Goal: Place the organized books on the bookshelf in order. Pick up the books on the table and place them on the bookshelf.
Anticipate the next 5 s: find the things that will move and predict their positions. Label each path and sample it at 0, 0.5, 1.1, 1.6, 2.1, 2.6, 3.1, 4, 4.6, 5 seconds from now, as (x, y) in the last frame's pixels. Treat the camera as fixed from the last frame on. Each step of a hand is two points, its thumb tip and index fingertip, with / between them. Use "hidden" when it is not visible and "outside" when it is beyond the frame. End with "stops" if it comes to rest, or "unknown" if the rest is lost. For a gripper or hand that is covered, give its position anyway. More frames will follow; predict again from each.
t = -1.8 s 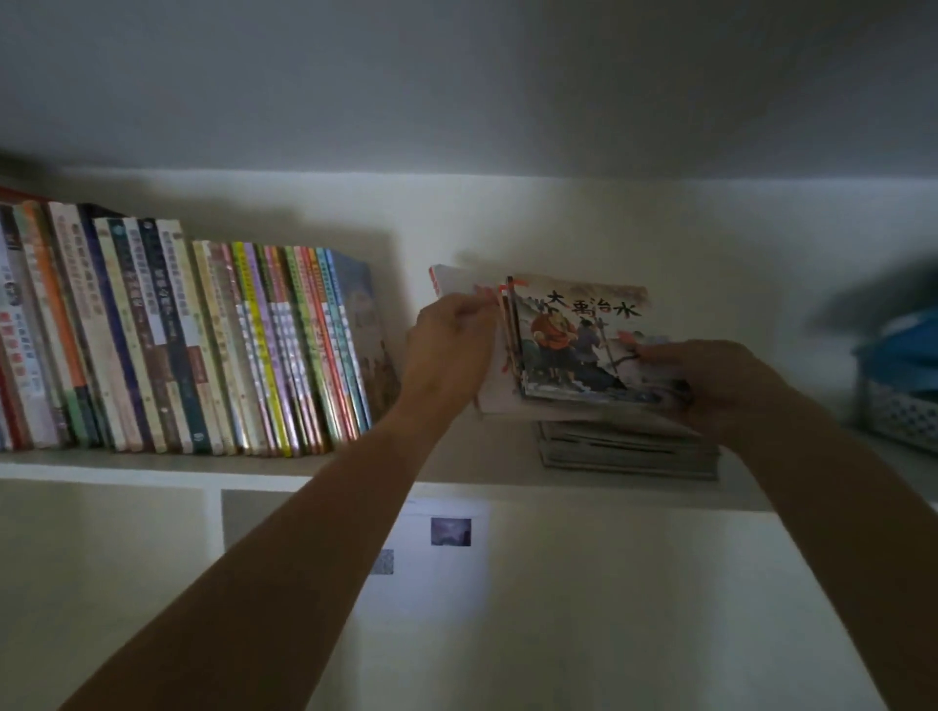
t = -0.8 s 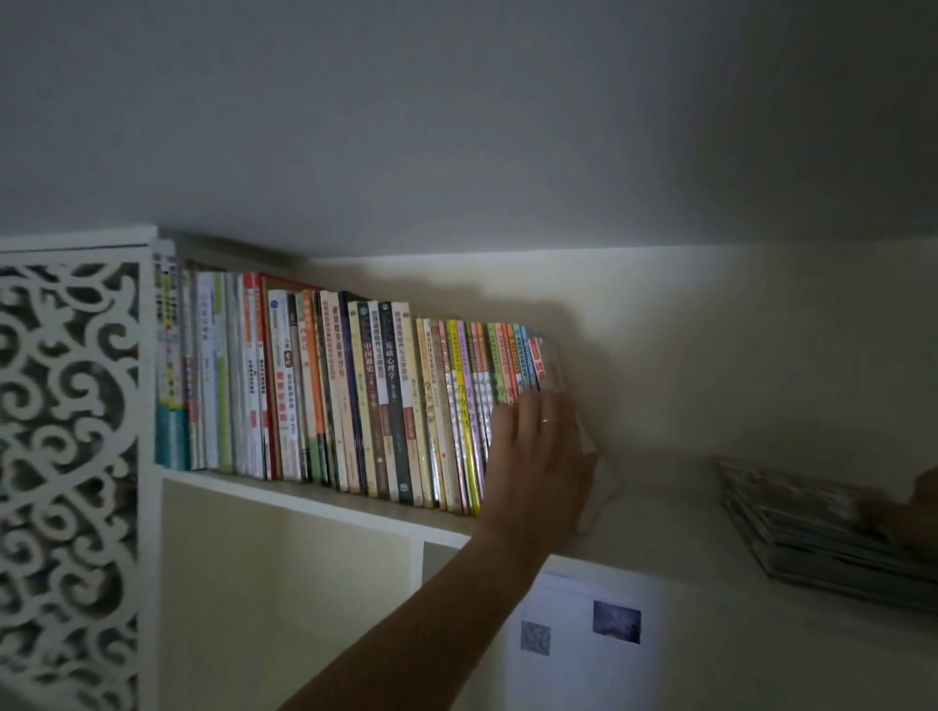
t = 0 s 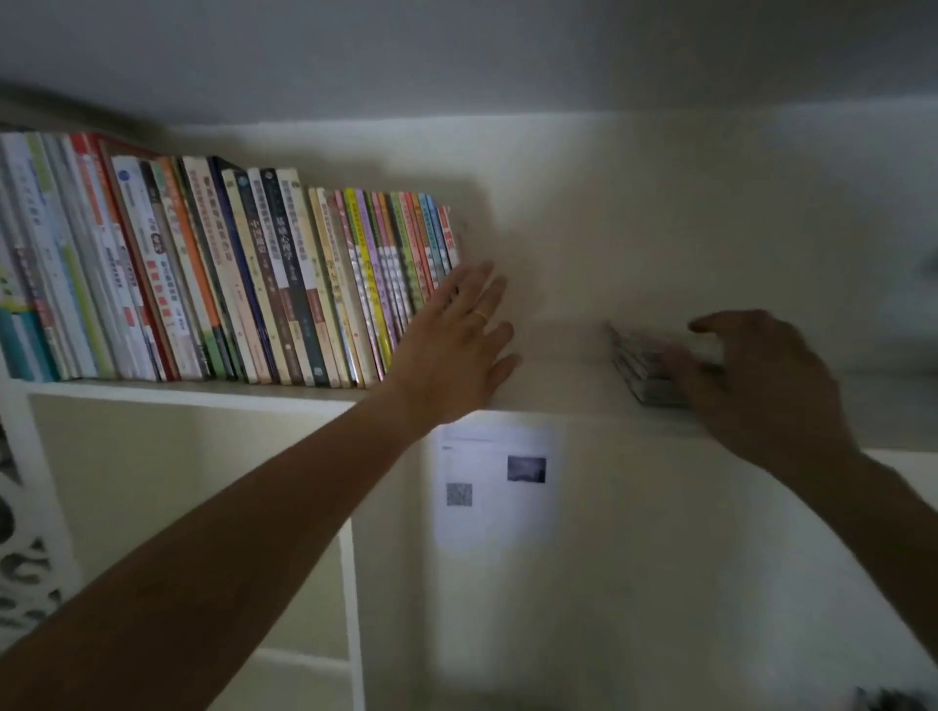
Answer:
yellow-covered picture books: hidden outside outside outside outside outside outside (755, 651) (752, 341) (751, 353)
left hand: (514, 352)/(489, 331) (526, 602)/(524, 532) outside outside outside outside outside (593, 579)/(603, 569) (647, 335)/(640, 341) (672, 301)/(677, 339)
right hand: (671, 343)/(696, 325) (566, 615)/(584, 552) outside outside outside outside outside (755, 613)/(748, 564) (737, 351)/(783, 344) (763, 336)/(751, 342)

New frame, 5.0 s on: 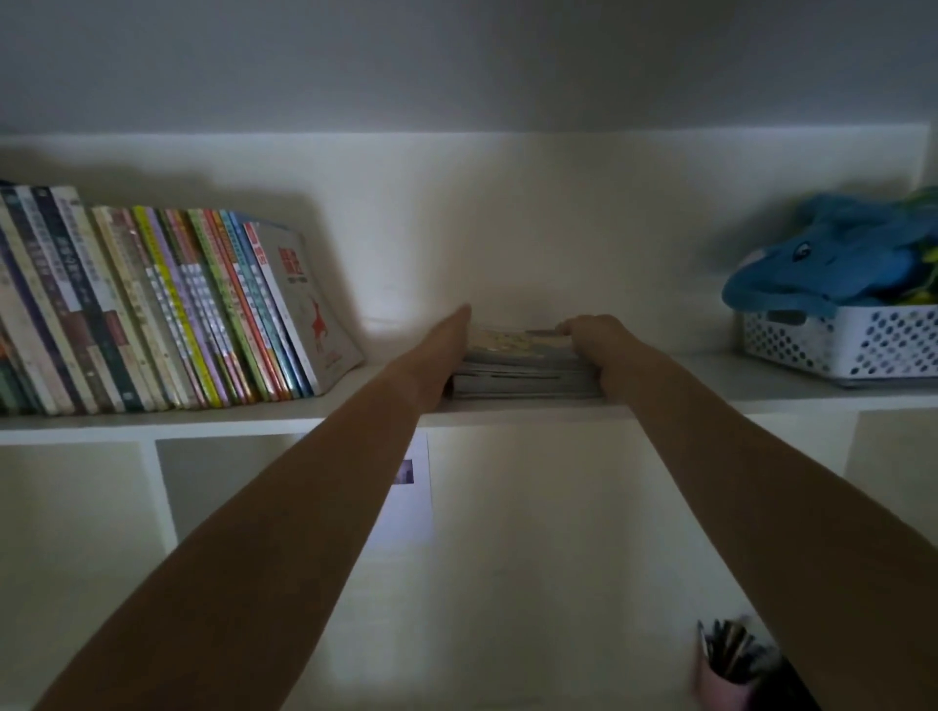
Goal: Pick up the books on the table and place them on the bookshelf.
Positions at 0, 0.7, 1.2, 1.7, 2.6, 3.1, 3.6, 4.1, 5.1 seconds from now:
yellow-covered picture books: (520, 347) hidden hidden hidden (351, 361) hidden hidden hidden hidden
row of assorted upright books: (95, 305) (95, 305) (95, 305) (95, 305) (95, 305) (95, 305) (95, 305) (95, 305) (33, 276)
left hand: (474, 305)/(491, 339) outside outside outside outside outside outside outside outside
right hand: (558, 331)/(557, 337) outside outside outside (133, 459)/(135, 424) (181, 310)/(243, 239) outside outside outside

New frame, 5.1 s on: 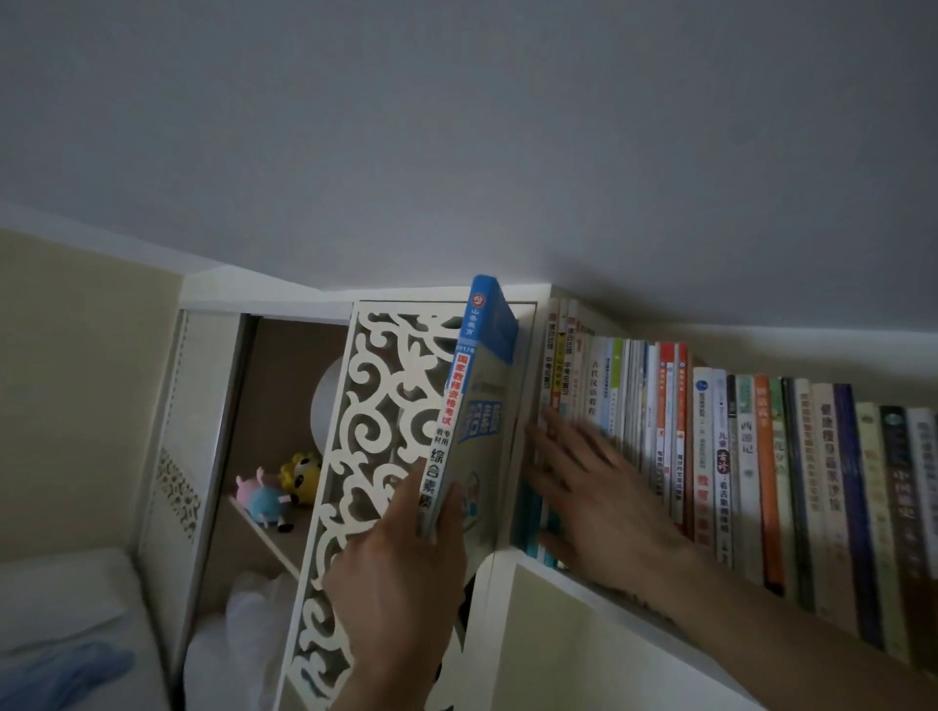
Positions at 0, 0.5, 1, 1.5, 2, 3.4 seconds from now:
blue and white exam textbook: (472, 418) (457, 409) (463, 437) (471, 425) (461, 433) (573, 408)
row of assorted upright books: (762, 476) (780, 491) (789, 493) (796, 481) (812, 473) (932, 539)
left hand: (469, 505)/(443, 487) (441, 470)/(421, 476) (442, 490)/(426, 490) (453, 482)/(432, 473) (446, 490)/(415, 478) (559, 488)/(531, 481)
right hand: (542, 540)/(526, 467) (545, 545)/(526, 463) (543, 550)/(528, 476) (549, 560)/(533, 487) (562, 527)/(551, 428) (633, 384)/(596, 348)

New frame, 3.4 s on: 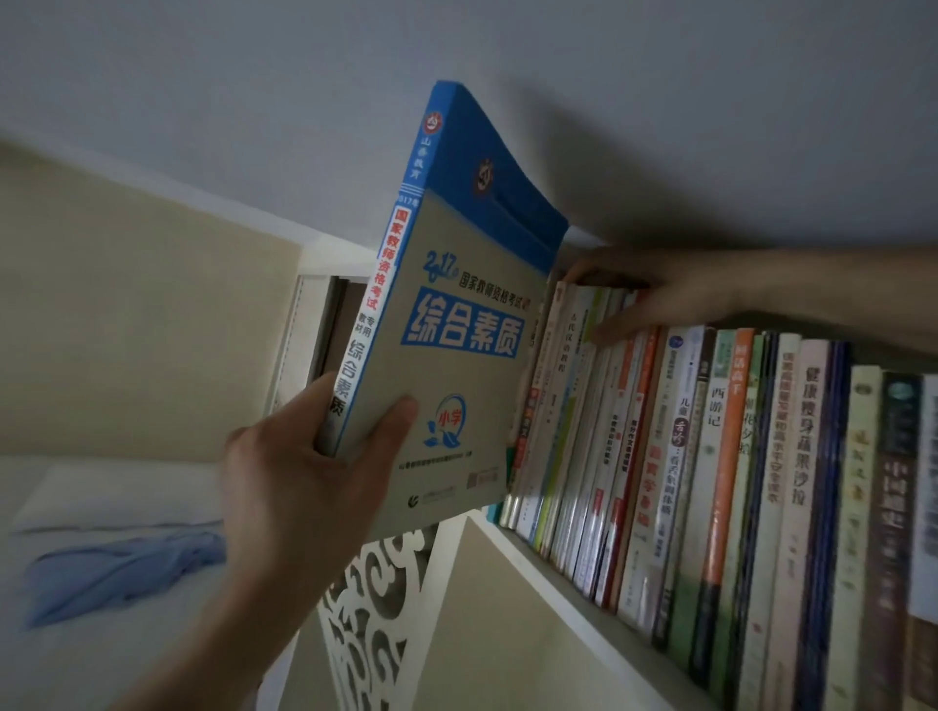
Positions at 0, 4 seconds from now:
blue and white exam textbook: (447, 330) (533, 325)
row of assorted upright books: (733, 491) (820, 578)
left hand: (408, 405)/(393, 399) (572, 523)/(570, 444)
right hand: (597, 336)/(566, 296) (561, 421)/(528, 371)

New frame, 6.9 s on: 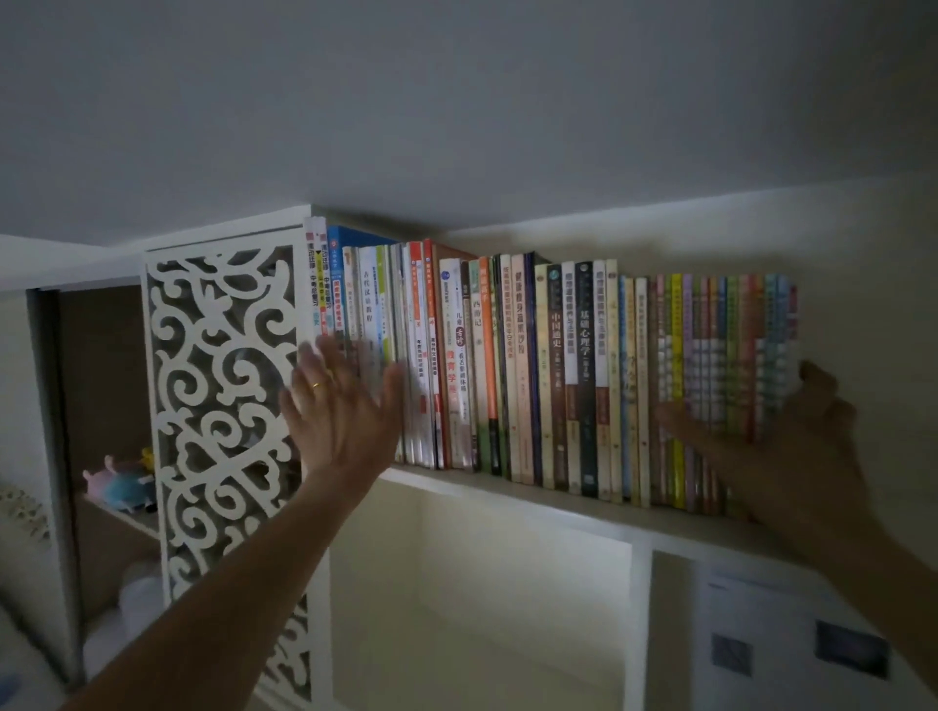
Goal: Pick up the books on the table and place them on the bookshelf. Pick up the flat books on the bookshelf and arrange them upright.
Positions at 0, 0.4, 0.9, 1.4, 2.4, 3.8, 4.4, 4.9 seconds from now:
white book with red deer cover: (793, 359) hidden hidden hidden (786, 406) (805, 375) stops
row of assorted upright books: hidden (532, 385) (535, 397) (522, 388) (507, 379) (537, 376) stops

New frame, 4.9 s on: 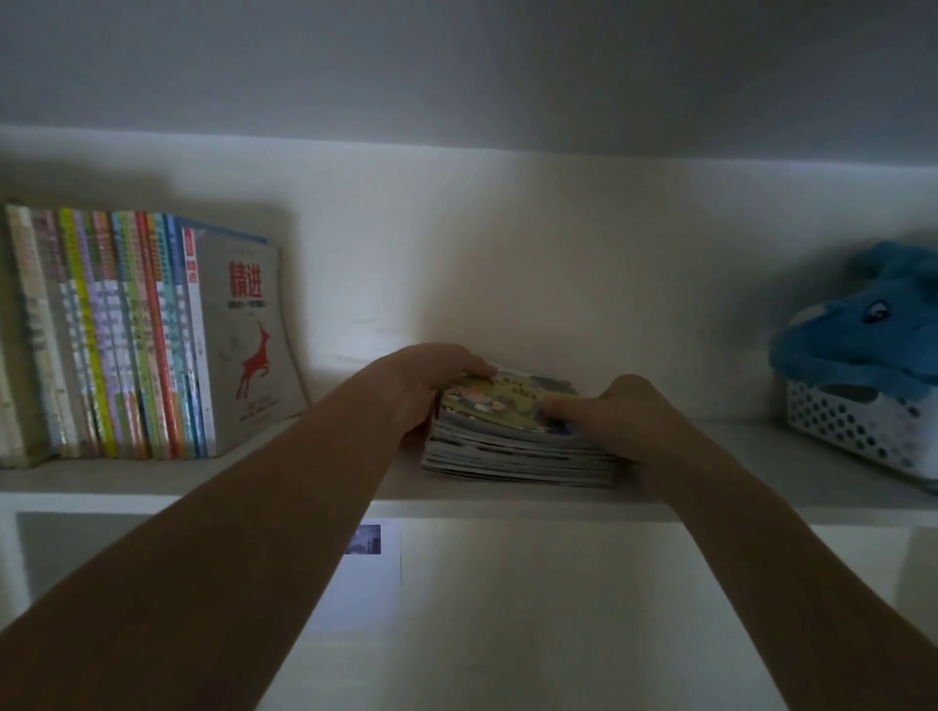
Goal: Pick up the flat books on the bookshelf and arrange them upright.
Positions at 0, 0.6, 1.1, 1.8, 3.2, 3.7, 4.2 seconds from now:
yellow-covered picture books: (516, 406) (495, 348) (488, 375) (336, 339) hidden hidden hidden
stack of thin picture books: (519, 437) (493, 341) (476, 369) (271, 338) (236, 369) stops
left hand: (500, 385)/(483, 404) (460, 323)/(445, 303) (480, 386)/(444, 345) (296, 368)/(243, 352) (188, 315)/(191, 255) (190, 314)/(217, 265) outside
right hand: (534, 402)/(585, 419) (524, 363)/(530, 353) (517, 379)/(528, 367) (268, 328)/(309, 297) (203, 377)/(224, 235) (200, 364)/(205, 259) (176, 433)/(305, 298)

